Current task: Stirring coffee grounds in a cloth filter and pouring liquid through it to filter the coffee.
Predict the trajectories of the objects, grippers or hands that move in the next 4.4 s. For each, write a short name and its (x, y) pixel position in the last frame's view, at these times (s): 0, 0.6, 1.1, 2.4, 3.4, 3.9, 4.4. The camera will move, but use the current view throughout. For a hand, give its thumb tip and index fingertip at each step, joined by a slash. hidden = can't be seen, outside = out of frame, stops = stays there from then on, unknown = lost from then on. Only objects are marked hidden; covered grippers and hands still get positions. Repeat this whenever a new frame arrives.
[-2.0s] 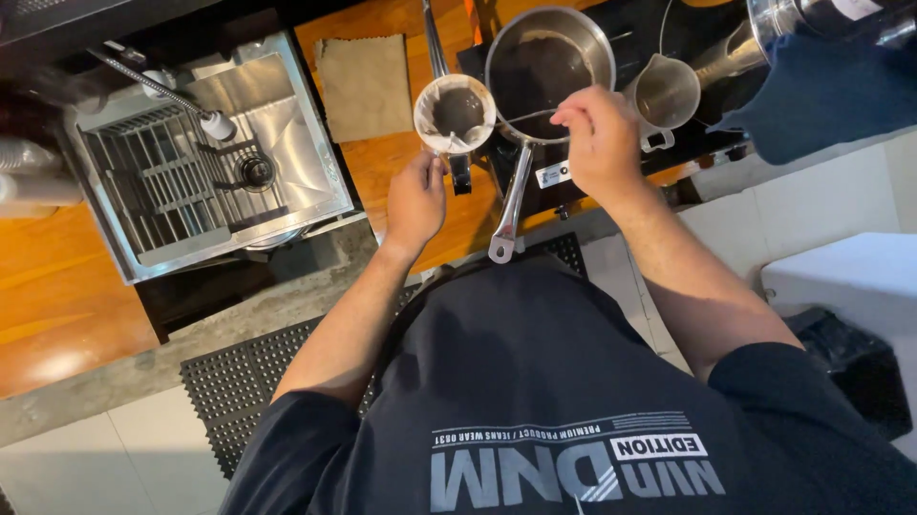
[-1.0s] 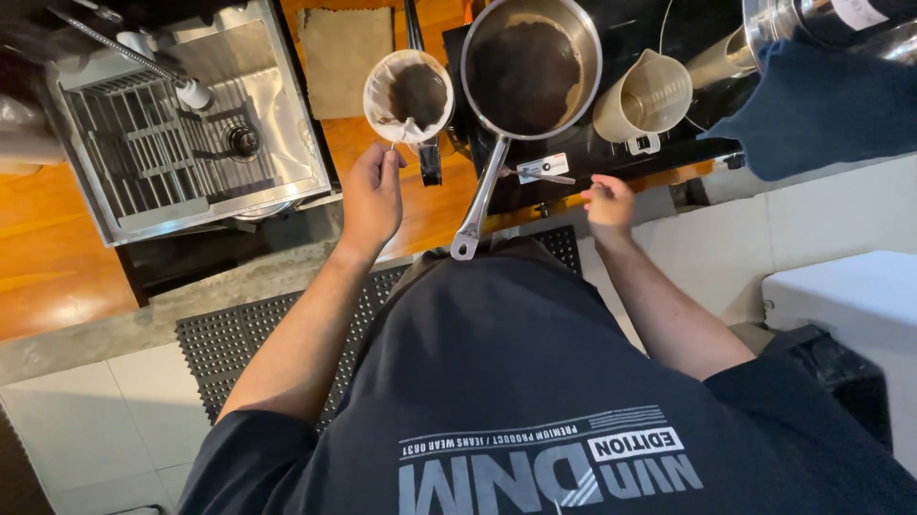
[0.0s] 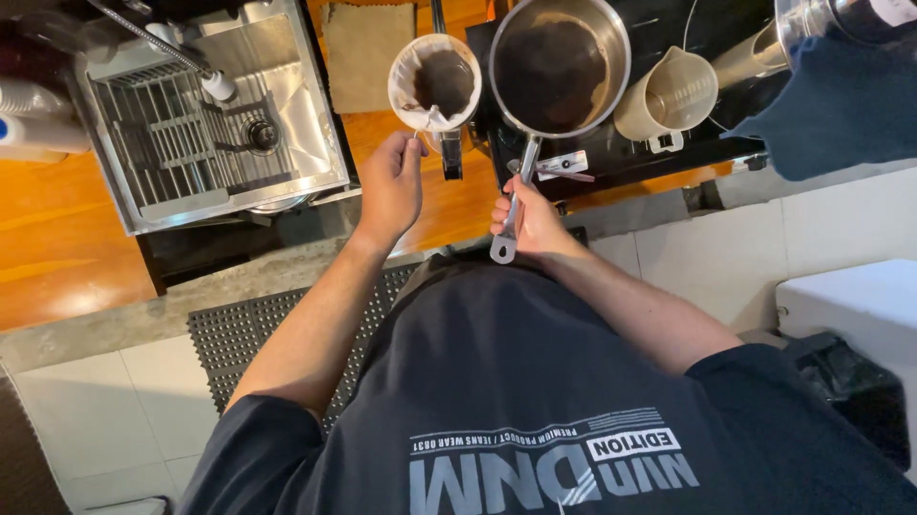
white cloth coffee filter with wire handle: (434, 83) (424, 91) stops
stainless steel saucepan: (559, 66) (560, 64) (575, 42) outside (524, 2) (518, 3) (516, 2)
right hand: (514, 173)/(506, 189) (531, 173)/(525, 187) (559, 171)/(558, 184) (563, 171)/(570, 180) stops

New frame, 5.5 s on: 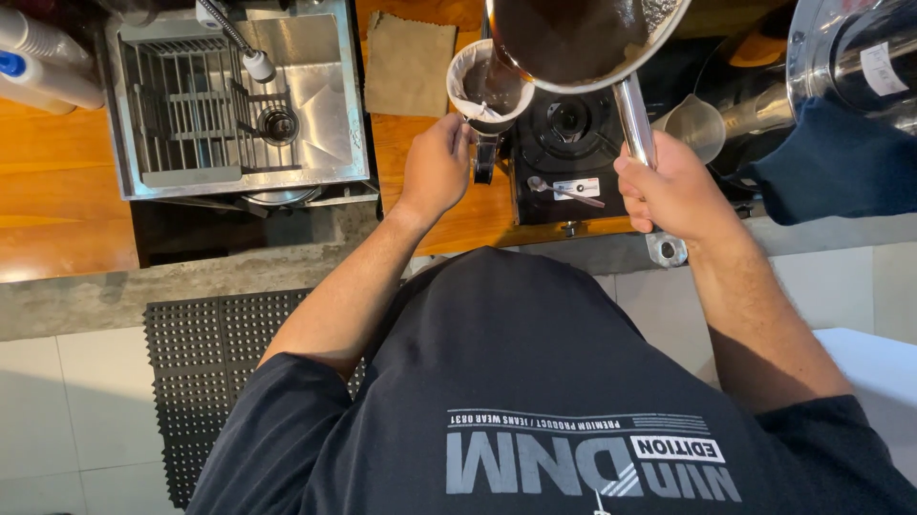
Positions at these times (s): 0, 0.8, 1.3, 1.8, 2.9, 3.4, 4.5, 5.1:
white cloth coffee filter with wire handle: (490, 82) (487, 84) (490, 83) (494, 79) (501, 69) (503, 73) (517, 70) (507, 67)
stainless steel saucepan: (585, 19) (620, 18) (623, 50) (601, 83) (594, 102) stops
right hand: (622, 170)/(622, 172) (621, 157)/(629, 165) (607, 178)/(611, 178) (587, 198)/(589, 198) (592, 198)/(570, 201) (603, 206)/(594, 214) (592, 213)/(594, 206) (591, 211)/(595, 206)

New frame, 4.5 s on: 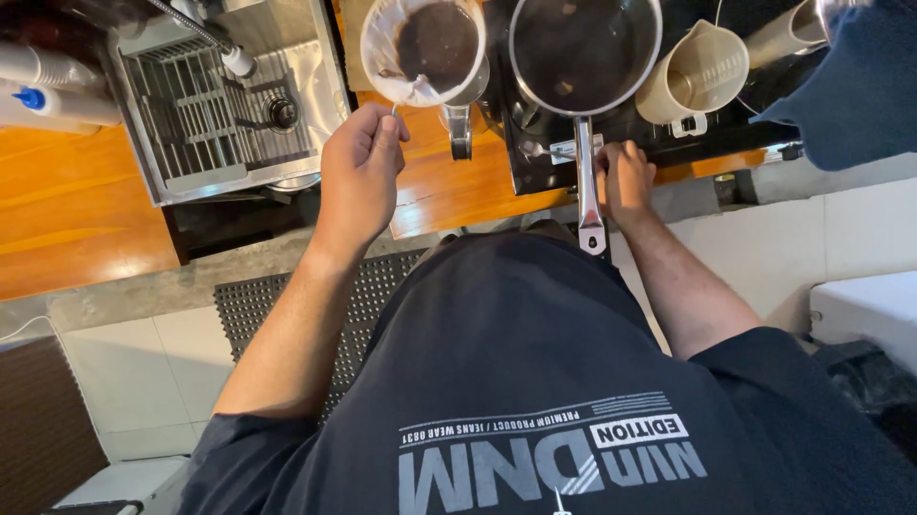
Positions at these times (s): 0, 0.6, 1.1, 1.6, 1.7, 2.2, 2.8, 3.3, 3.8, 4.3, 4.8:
white cloth coffee filter with wire handle: (424, 46) (419, 42) (414, 49) (417, 51) (418, 52) (416, 43) (409, 51) (407, 51) (400, 44) stops
long metal spoon: (565, 154) (565, 154) (567, 154) (602, 161) (606, 168) (722, 148) outside (402, 28) (413, 30) (421, 32) hidden
right hand: (597, 171)/(599, 164) (596, 168)/(600, 162) (597, 167)/(605, 165) (625, 179)/(627, 181) (640, 185)/(641, 185) (726, 192)/(729, 190) outside (431, 6)/outside (417, 23)/(428, 24) (427, 12)/(449, 26) (422, 3)/(456, 18)

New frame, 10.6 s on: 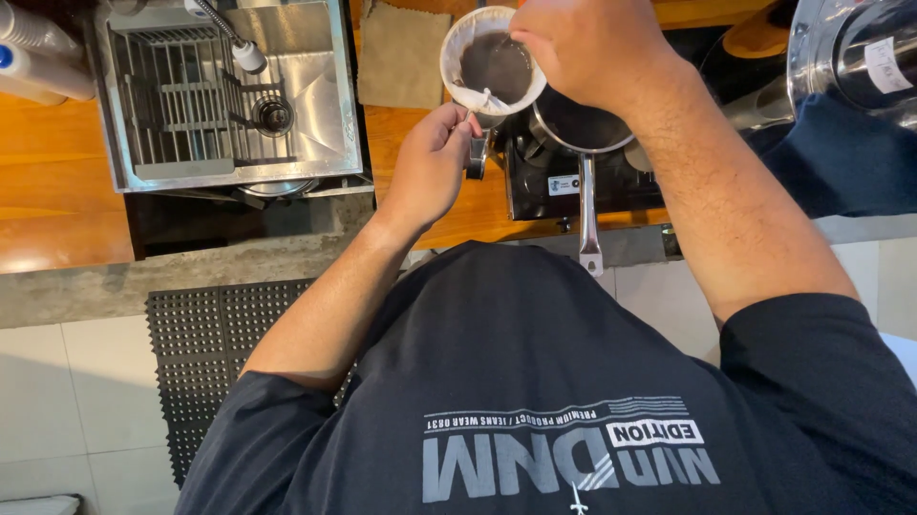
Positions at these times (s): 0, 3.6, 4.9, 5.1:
long metal spoon: (506, 43) hidden (506, 31) (512, 11)
left hand: (463, 124)/(476, 144) (463, 121)/(472, 140) (471, 118)/(488, 131) (470, 114)/(486, 128)

